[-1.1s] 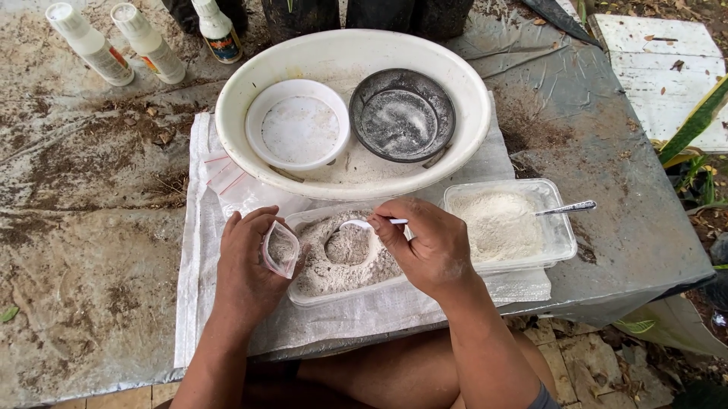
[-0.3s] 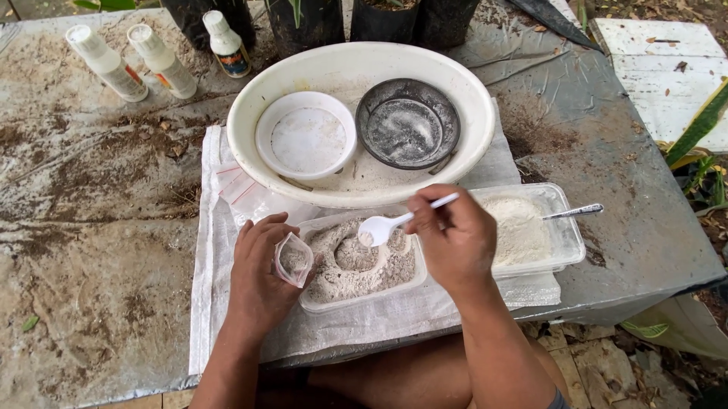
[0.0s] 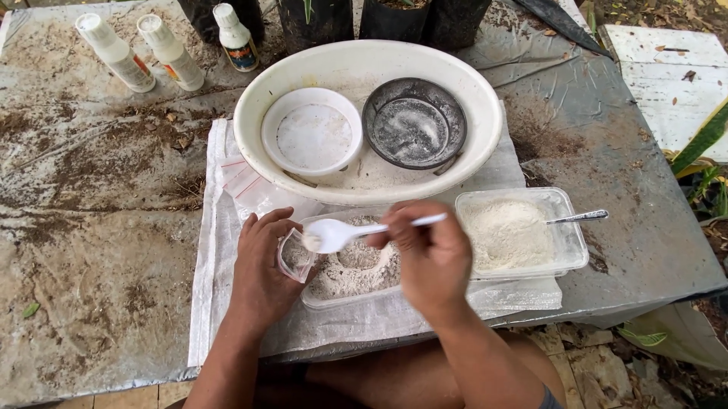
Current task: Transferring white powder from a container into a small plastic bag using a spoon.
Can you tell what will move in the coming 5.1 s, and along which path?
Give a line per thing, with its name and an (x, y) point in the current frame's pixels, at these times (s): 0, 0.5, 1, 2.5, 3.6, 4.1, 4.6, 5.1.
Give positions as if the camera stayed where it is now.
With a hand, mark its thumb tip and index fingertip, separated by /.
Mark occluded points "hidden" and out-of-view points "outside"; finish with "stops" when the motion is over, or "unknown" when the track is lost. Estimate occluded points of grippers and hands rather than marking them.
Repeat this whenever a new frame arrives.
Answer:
white plastic spoon: (369, 229) (391, 233) (393, 228) (399, 217) (400, 222) (399, 219) (402, 219) (382, 236)
right hand: (393, 218)/(392, 221) (404, 219)/(401, 225) (404, 211)/(404, 219) (432, 190)/(422, 205) (425, 196)/(417, 208) (414, 212)/(413, 211) (415, 207)/(413, 209) (408, 238)/(403, 240)

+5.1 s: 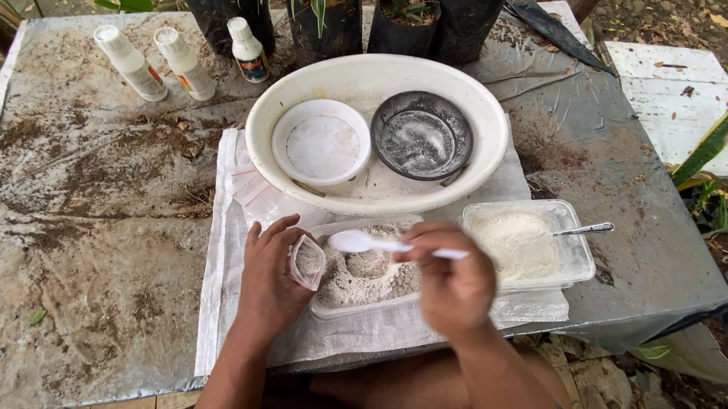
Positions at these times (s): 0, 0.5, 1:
right hand: (419, 249)/(415, 251) (393, 235)/(395, 240) (409, 224)/(409, 233)

